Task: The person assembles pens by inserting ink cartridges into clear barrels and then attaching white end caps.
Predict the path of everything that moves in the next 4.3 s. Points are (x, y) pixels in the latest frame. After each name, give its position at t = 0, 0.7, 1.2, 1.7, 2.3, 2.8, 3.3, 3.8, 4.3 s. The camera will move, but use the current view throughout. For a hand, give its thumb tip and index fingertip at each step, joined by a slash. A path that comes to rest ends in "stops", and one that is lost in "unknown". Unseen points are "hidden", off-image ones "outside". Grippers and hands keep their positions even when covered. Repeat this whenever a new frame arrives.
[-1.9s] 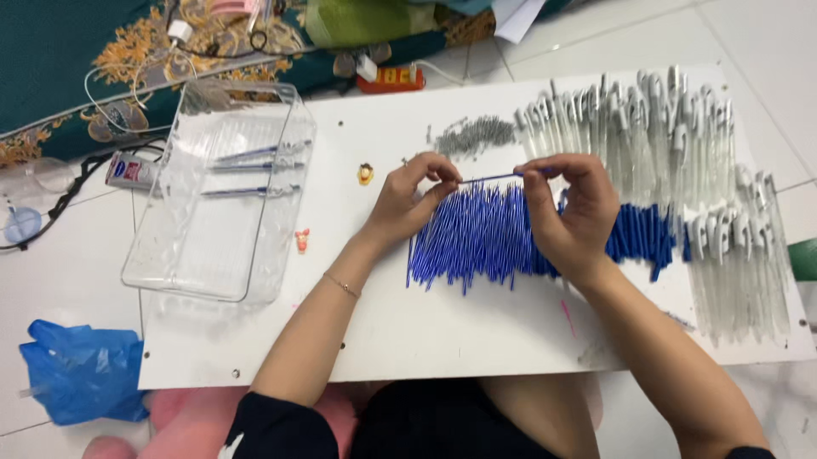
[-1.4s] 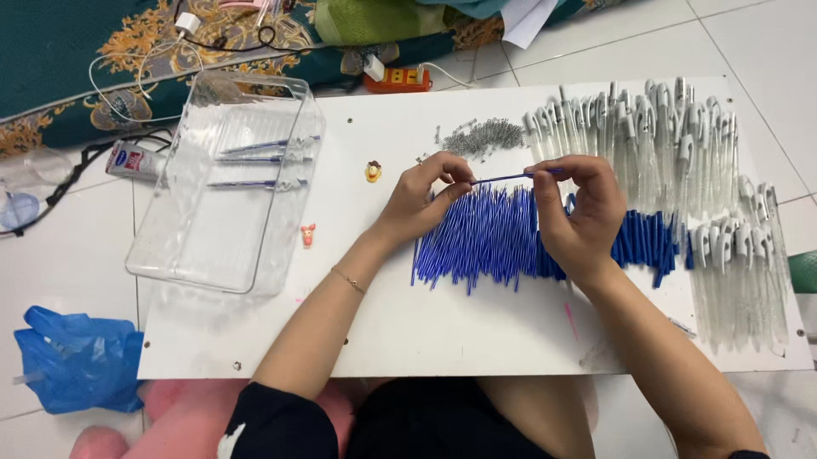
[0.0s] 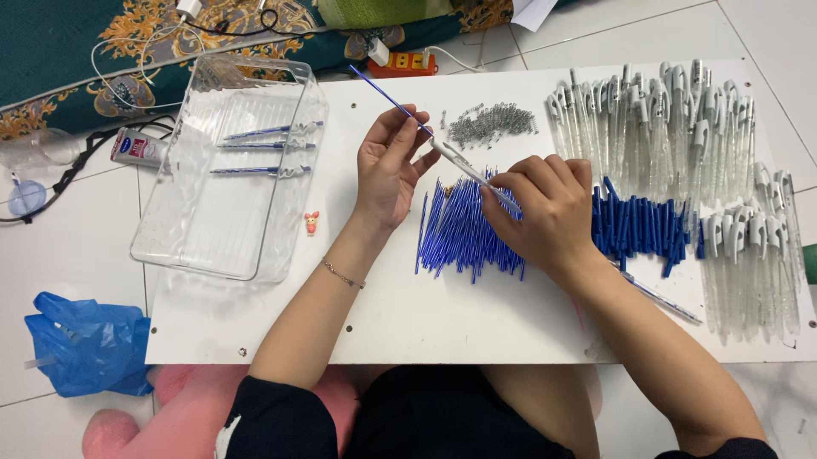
clear pen barrel with white clip: (475, 175) (477, 176) (465, 178) (446, 182) (440, 187) (444, 188) (442, 187) (457, 204) (470, 221)
dark blue pen plunger: hidden hidden hidden hidden hidden hidden (594, 159) (504, 202) (507, 212)
left hand: (412, 119)/(413, 107) (415, 123)/(417, 112) (420, 128)/(424, 125) (431, 150)/(436, 126) (439, 154)/(446, 142) (446, 159)/(453, 147) (472, 189)/(476, 172) (488, 197)/(497, 187) (503, 215)/(513, 199)
right hand: (491, 182)/(494, 184) (492, 182)/(495, 184) (480, 193)/(484, 194) (547, 173)/(549, 178) (594, 219)/(601, 201) (588, 217)/(612, 228) (613, 173)/(622, 180) (523, 212)/(525, 221) (516, 207)/(502, 200)

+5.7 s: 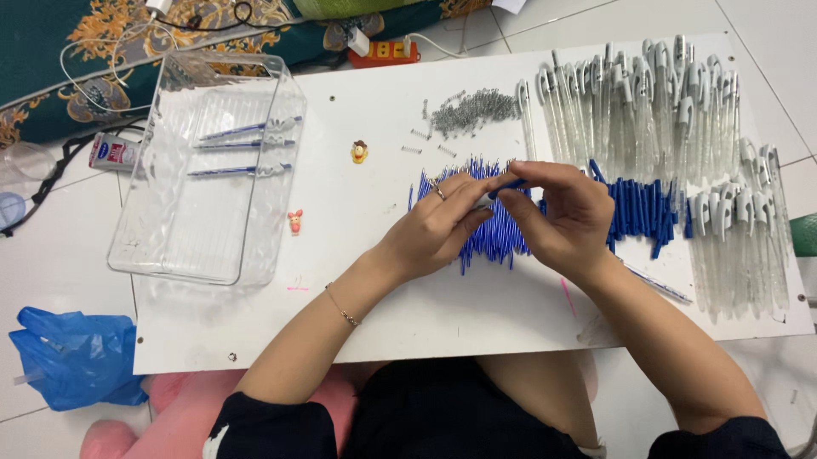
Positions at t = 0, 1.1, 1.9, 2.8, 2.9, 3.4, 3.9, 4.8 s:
clear pen barrel with white clip: (470, 208) (468, 195) (221, 145) (237, 169) stops
thin blue ink cartridge: hidden hidden hidden hidden hidden (495, 167) (491, 170) (397, 119)
left hand: (489, 211)/(503, 180) (468, 197)/(475, 187) (204, 155)/(217, 143) (400, 157)/(410, 155) (398, 155)/(403, 155) (434, 162)/(438, 164) (447, 172)/(450, 175) (428, 156)/(433, 144)
right hand: (508, 196)/(516, 169) (518, 187)/(515, 177) (496, 197)/(499, 175) (454, 233)/(440, 234) (461, 221)/(449, 218) (528, 164)/(528, 160) (520, 168)/(518, 166) (536, 152)/(546, 152)

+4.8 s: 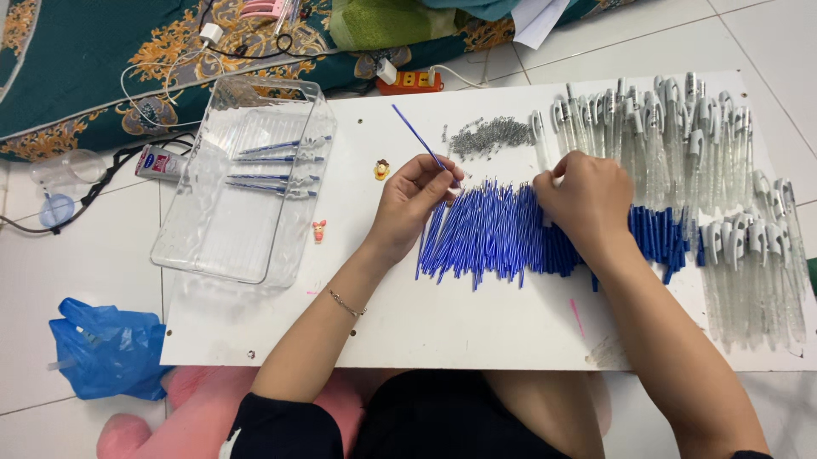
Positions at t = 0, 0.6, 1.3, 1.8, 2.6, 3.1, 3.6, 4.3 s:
thin blue ink cartridge: (420, 139) (381, 129) (372, 124) (374, 127) (406, 128) hidden hidden hidden
clear pen barrel with white clip: (541, 149) (470, 199) (468, 198) (470, 201) (425, 180) (430, 192) (460, 207) (464, 207)
left hand: (448, 174)/(453, 163) (412, 151)/(418, 138) (407, 153)/(414, 141) (411, 157)/(417, 148) (428, 182)/(442, 160) (459, 197)/(461, 183) (464, 206)/(477, 193) (459, 202)/(469, 201)
right hand: (551, 175)/(562, 176) (495, 214)/(498, 213) (496, 215)/(497, 215) (497, 215)/(498, 215) (526, 194)/(519, 190) (550, 197)/(568, 199) (549, 193)/(560, 199) (575, 178)/(572, 162)

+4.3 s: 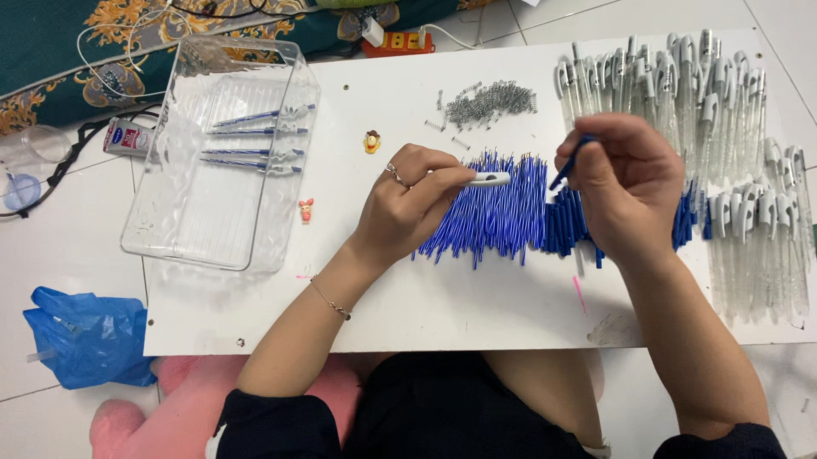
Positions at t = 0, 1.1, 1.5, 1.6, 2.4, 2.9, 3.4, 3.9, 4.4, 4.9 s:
clear pen barrel with white clip: (465, 181) (460, 192) (458, 189) (461, 190) (300, 104) (268, 146) (264, 145) stops
dark blue pen plunger: (568, 164) (528, 185) (518, 180) (515, 186) hidden hidden hidden hidden hidden hidden
thin blue ink cartridge: hidden hidden hidden hidden hidden hidden hidden (515, 181) (516, 158) (495, 141)
left hand: (457, 175)/(469, 175) (456, 188)/(453, 206) (458, 178)/(443, 204) (461, 180)/(443, 200) (296, 118)/(310, 92) (258, 155)/(270, 140) (337, 107)/(347, 91) (424, 136)/(427, 135) (461, 160)/(465, 162) (470, 172)/(487, 163)
right hand: (585, 148)/(581, 130) (546, 183)/(554, 180) (524, 177)/(525, 172) (516, 181)/(517, 176) (505, 190)/(513, 156) (486, 208)/(471, 201) (466, 233)/(449, 228) (499, 185)/(494, 181) (538, 155)/(539, 153) (543, 140)/(556, 122)

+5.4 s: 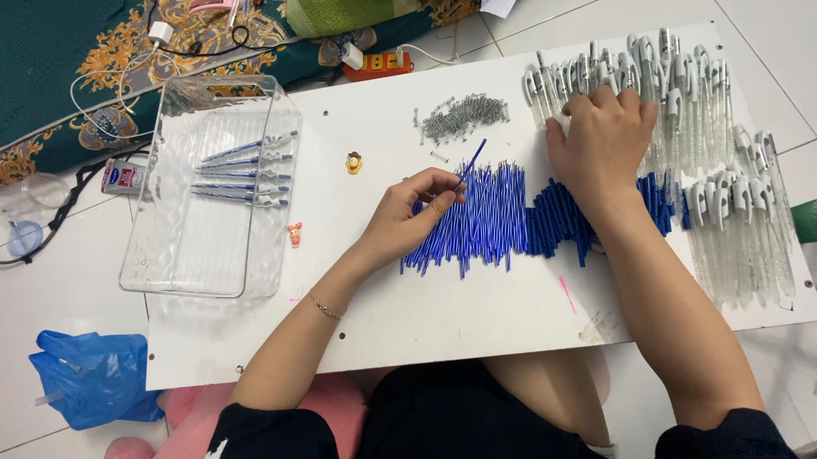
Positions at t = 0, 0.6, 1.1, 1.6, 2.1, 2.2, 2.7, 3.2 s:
thin blue ink cartridge: (471, 163) (356, 126) (336, 125) (339, 123) (357, 133) hidden hidden hidden
clear pen barrel with white clip: hidden (469, 149) (447, 176) (448, 174) (423, 182) (417, 191) (423, 185) (438, 190)
left hand: (454, 193)/(463, 190) (385, 143)/(387, 134) (364, 138)/(368, 129) (369, 140)/(372, 133) (400, 165)/(418, 140) (402, 167)/(420, 142) (434, 186)/(452, 170) (445, 195)/(465, 177)
right hand: (553, 116)/(568, 112) (505, 164)/(506, 166) (476, 183)/(480, 186) (479, 183)/(482, 186) (461, 205)/(461, 204) (505, 203)/(506, 199) (587, 256)/(585, 218) (569, 236)/(587, 231)

